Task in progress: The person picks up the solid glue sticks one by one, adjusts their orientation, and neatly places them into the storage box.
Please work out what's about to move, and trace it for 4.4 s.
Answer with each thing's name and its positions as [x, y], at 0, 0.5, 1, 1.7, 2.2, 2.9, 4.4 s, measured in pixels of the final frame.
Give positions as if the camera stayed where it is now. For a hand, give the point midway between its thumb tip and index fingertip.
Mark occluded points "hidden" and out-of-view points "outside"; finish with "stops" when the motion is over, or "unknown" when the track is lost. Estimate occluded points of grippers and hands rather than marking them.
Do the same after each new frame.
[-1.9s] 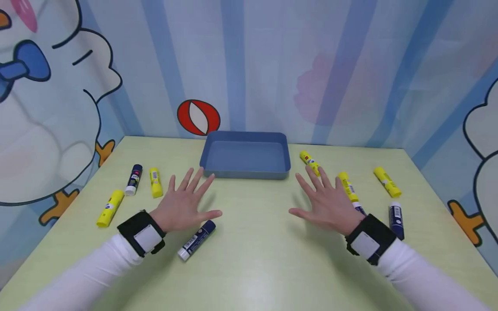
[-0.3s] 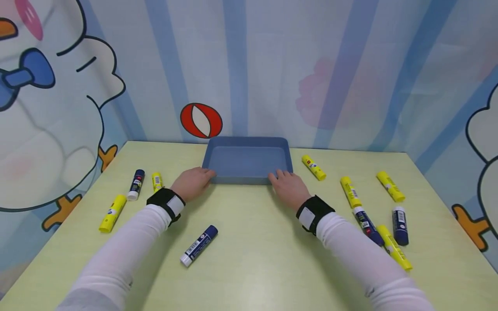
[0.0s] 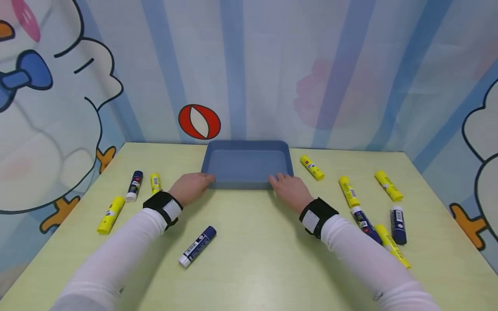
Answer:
blue plastic storage tray: [247, 165] [256, 174] [265, 185] [277, 205] stops
navy glue stick with white end: [198, 246] [198, 246] [198, 246] [201, 253] [204, 259] [221, 265] [226, 263]
left hand: [213, 182] [219, 192] [225, 205] [231, 228] [231, 231] [228, 242] [230, 258]
right hand: [275, 182] [282, 196] [296, 208] [310, 230] [312, 237] stops

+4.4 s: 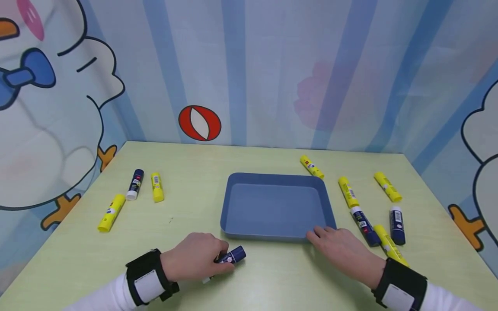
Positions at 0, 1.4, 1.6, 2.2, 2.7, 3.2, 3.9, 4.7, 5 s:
navy glue stick with white end: [226, 262] [238, 203] [237, 204] [233, 211] stops
left hand: [229, 257] [242, 196] [242, 196] [239, 196] [236, 194] [233, 187] [228, 199] [227, 204] [226, 204]
right hand: [311, 236] [311, 237] [311, 236] [311, 237] [311, 237] [312, 237] [312, 236] [308, 235] [296, 212]

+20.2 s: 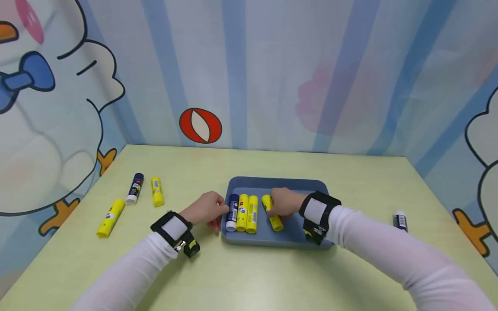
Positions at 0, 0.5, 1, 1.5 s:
yellow glue stick: [272, 213] [265, 214] stops
right hand: [267, 208] [261, 205] [262, 193] unknown

